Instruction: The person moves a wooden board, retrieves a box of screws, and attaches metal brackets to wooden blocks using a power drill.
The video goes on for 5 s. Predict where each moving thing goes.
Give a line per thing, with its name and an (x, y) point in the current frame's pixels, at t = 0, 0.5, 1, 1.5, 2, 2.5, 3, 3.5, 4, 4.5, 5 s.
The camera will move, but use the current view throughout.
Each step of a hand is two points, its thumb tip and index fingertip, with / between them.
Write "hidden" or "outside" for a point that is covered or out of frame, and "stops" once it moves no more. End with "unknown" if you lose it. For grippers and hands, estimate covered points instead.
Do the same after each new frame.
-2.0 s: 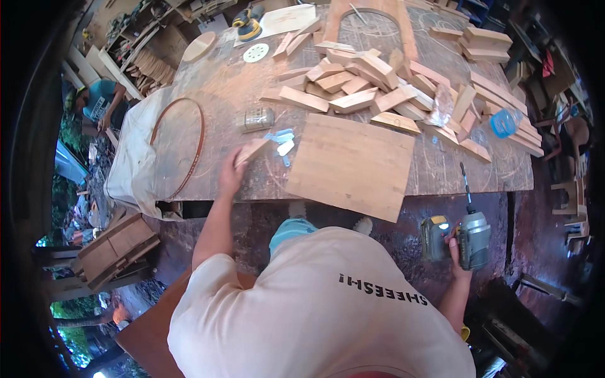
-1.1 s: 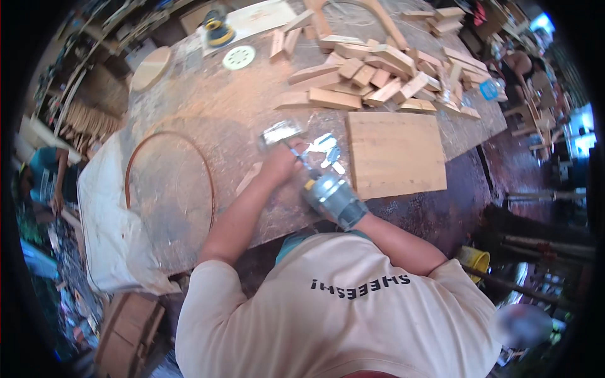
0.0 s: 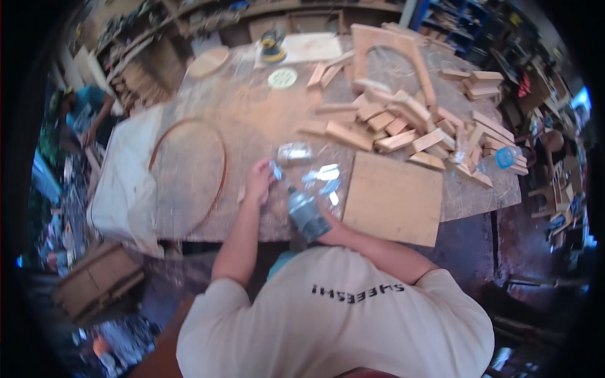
cordless power drill: (307, 215) (323, 212) (313, 215) (303, 215) (306, 214) (306, 214) hidden hidden hidden hidden hidden
angle-cut wooden block: (244, 193) (269, 176) (265, 179) (262, 183) (262, 179) (256, 174) hidden hidden hidden hidden hidden
small flat metal bracket: (276, 171) (268, 188) (263, 193) (255, 191) (261, 189) hidden hidden hidden hidden hidden hidden
left hand: (272, 162)/(275, 158) (261, 177)/(261, 176) (262, 185)/(260, 181) (264, 197)/(253, 180) (268, 194)/(255, 179) (263, 184)/(253, 172) (361, 254)/(348, 252) (527, 226)/(526, 222) (538, 163)/(536, 159) (520, 103)/(517, 98) (512, 70)/(506, 65)
right hand: (304, 231)/(300, 203) (312, 225)/(307, 211) (308, 227)/(306, 200) (307, 235)/(311, 202) (366, 255)/(371, 226) (414, 267)/(420, 240) (504, 268)/(508, 251) (497, 301)/(496, 303) (525, 256)/(525, 256) (520, 142)/(520, 142) (489, 86)/(489, 88)

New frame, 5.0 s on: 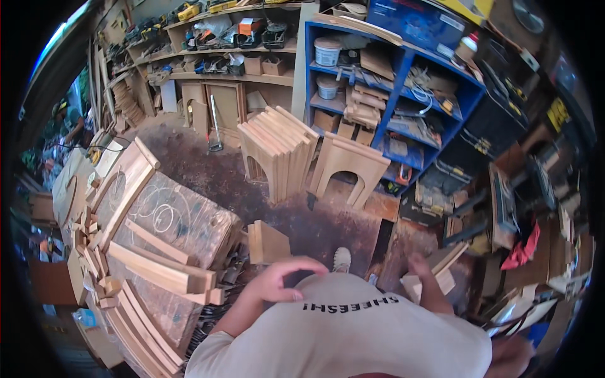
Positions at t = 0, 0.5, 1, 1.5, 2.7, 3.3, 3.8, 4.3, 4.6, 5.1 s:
orange cardboard box of screws: (250, 26) (250, 26) (252, 25) (254, 30) (283, 175) (298, 295) outside outside outside outside
small white tape roll: hidden hidden hidden hidden (279, 179) (300, 302) outside outside outside hidden
left hand: (305, 297)/(320, 268) (286, 81)/(285, 78) (263, 24)/(244, 26) (244, 29)/(243, 35) (264, 192)/(261, 196) (294, 310)/(287, 305) outside outside outside outside
right hand: (410, 255)/(408, 260) (324, 23)/(322, 10) (329, 42)/(327, 26) (327, 42)/(326, 26) (318, 26)/(317, 15) (305, 293)/(294, 301) outside outside outside outside

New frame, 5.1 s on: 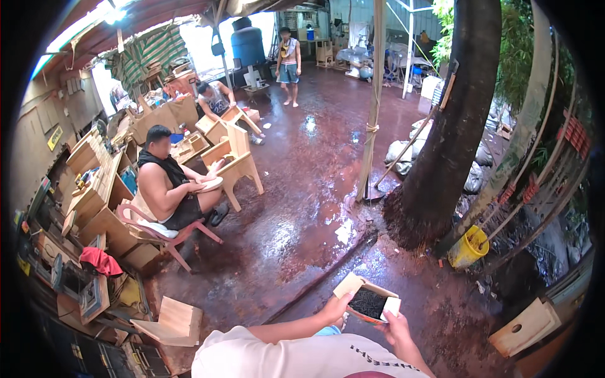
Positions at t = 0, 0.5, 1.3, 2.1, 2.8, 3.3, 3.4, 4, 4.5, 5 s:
orange cardboard box of screws: (369, 302) (416, 230) (426, 248) (474, 331) (481, 316) (489, 343) (498, 354) hidden hidden hidden
left hand: (351, 290)/(355, 286) (398, 220)/(395, 211) (421, 263)/(412, 264) (471, 346)/(456, 348) (481, 324)/(479, 333) (491, 349)/(491, 354) (497, 357)/(496, 361) unknown
right hand: (386, 308)/(384, 304) (429, 240)/(429, 236) (428, 239)/(419, 237) (469, 317)/(456, 317) (468, 309)/(460, 307) (468, 336)/(464, 342) (476, 350)/(471, 356) unknown

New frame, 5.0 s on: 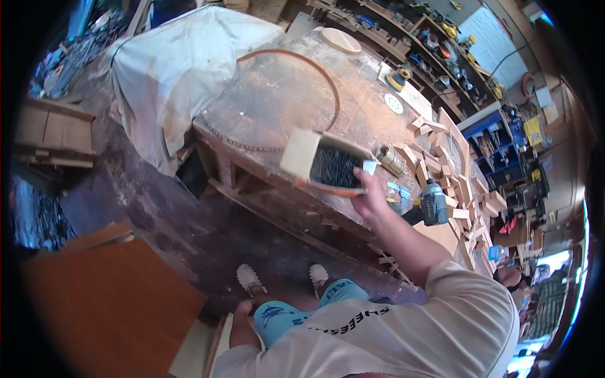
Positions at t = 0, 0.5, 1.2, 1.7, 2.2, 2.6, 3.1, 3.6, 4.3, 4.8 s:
angle-cut wooden block: (342, 162) (342, 162) (342, 162) (342, 162) (342, 162) (342, 162) (342, 162) (342, 162) (347, 161) (348, 173)
orange cardboard box of screws: (333, 165) (348, 112) (345, 118) (347, 121) (350, 117) stops
small white tape roll: hidden hidden (394, 133) (402, 153) stops
left hand: (251, 305)/(254, 308) (266, 170)/(262, 153) (280, 130)/(279, 126) (343, 116)/(344, 115) (338, 135)/(343, 130) (336, 131)/(338, 126) (349, 124)/(349, 121) (339, 138)/(344, 141) (334, 170)/(335, 157) (334, 180)/(341, 169)
right hand: (345, 169)/(341, 163) (356, 122)/(359, 126) (381, 130)/(398, 138) (364, 146)/(378, 139) (411, 210)/(431, 207) (458, 217)/(482, 241) (447, 217)/(470, 240) (424, 257)/(421, 255) (339, 174)/(342, 173) (338, 183)/(334, 187)

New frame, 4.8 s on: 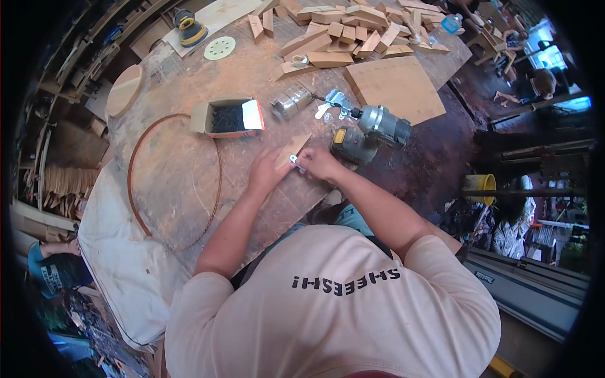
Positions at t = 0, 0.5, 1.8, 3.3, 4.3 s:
cordless power drill: (375, 131) (375, 131) (375, 131) (340, 183) (308, 132)
black screw: hidden hidden hidden (283, 150) (296, 152)
left hand: (291, 164)/(283, 147) (292, 167)/(286, 147) (280, 151)/(279, 145) (267, 141)/(274, 140) (288, 162)/(296, 145)
right hand: (295, 159)/(298, 164) (293, 155)/(297, 163) (299, 160)/(303, 168) (342, 197)/(340, 170) (331, 153)/(341, 138)

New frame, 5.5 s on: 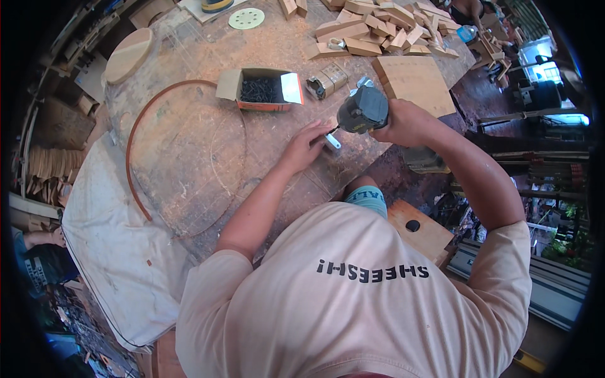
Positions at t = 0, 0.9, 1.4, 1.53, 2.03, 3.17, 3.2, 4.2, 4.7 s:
cordless power drill: (363, 111) (368, 118) (367, 119) (368, 119) (370, 120) (388, 129) (388, 128) (387, 133) (384, 132)
left hand: (318, 141)/(329, 126) (323, 142)/(331, 127) (322, 142)/(331, 127) (321, 142)/(331, 127) (375, 147)/(358, 92) (392, 140)/(369, 97) (392, 141)/(368, 97) (385, 142)/(363, 99) (382, 141)/(359, 99)
right hand: (377, 132)/(383, 121) (384, 135)/(376, 115) (383, 133)/(376, 117) (385, 135)/(376, 116) (385, 137)/(378, 122) (396, 151)/(383, 135) (395, 152)/(382, 135) (392, 154)/(379, 134) (390, 153)/(377, 136)

